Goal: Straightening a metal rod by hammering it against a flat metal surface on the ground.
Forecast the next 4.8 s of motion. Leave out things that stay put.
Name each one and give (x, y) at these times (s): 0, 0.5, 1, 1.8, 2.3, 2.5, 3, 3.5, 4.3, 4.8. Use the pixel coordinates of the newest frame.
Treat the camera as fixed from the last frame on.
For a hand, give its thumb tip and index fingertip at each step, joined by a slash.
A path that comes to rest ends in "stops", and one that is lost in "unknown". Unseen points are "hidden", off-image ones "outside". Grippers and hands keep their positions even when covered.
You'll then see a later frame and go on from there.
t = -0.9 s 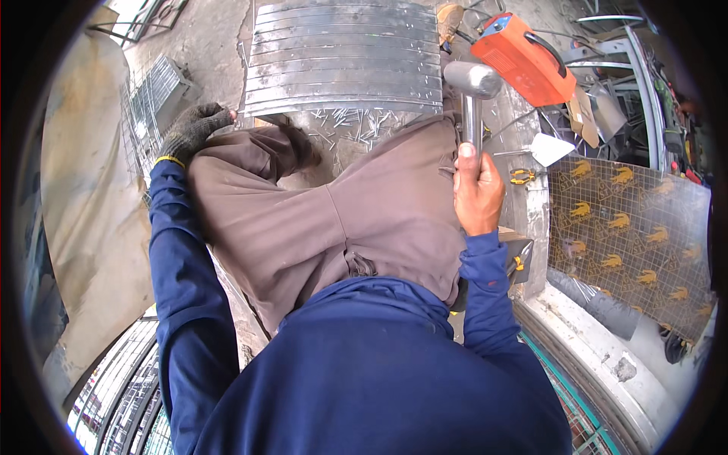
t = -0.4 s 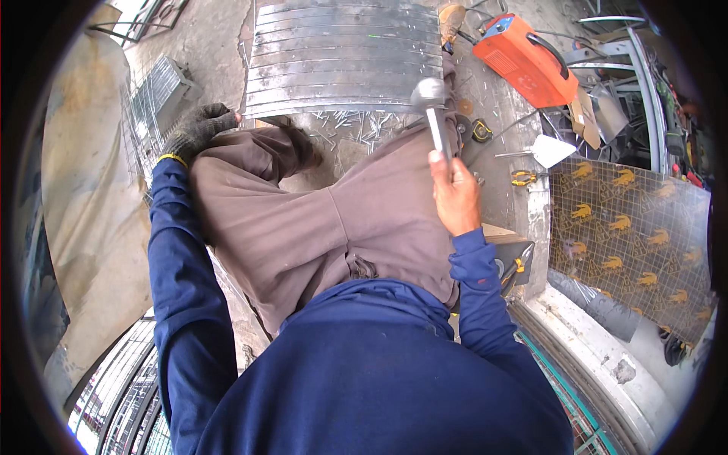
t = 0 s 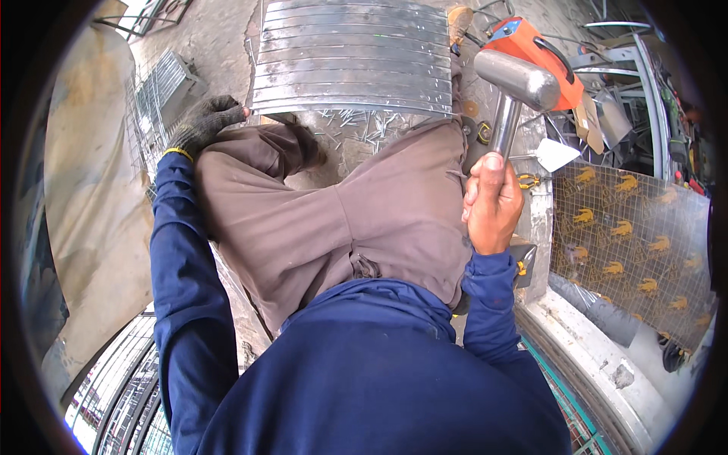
steel hammer: (507, 114) (445, 135) (448, 129) (452, 132) (425, 122) (438, 119) (414, 109) (440, 102) stops
thin metal rod: (349, 105) (349, 106) (348, 105) (350, 105) (352, 103) (351, 103) (338, 99) outside (334, 17) (328, 16)
left hand: (245, 114)/(239, 117) (247, 115)/(242, 119) (246, 115)/(239, 117) (246, 115)/(240, 119) (252, 114)/(244, 120) (256, 115)/(248, 122) (254, 111)/(244, 118) (254, 67)/(261, 64) (337, 53)/(378, 26) (321, 36)/(363, 18)
right hand: (489, 154)/(473, 176) (441, 168)/(440, 193) (452, 161)/(450, 181) (444, 162)/(441, 181) (426, 154)/(437, 178) (429, 154)/(439, 178) (417, 146)/(429, 162) (445, 126)/(446, 154) (435, 125)/(443, 158) (434, 125)/(441, 159)

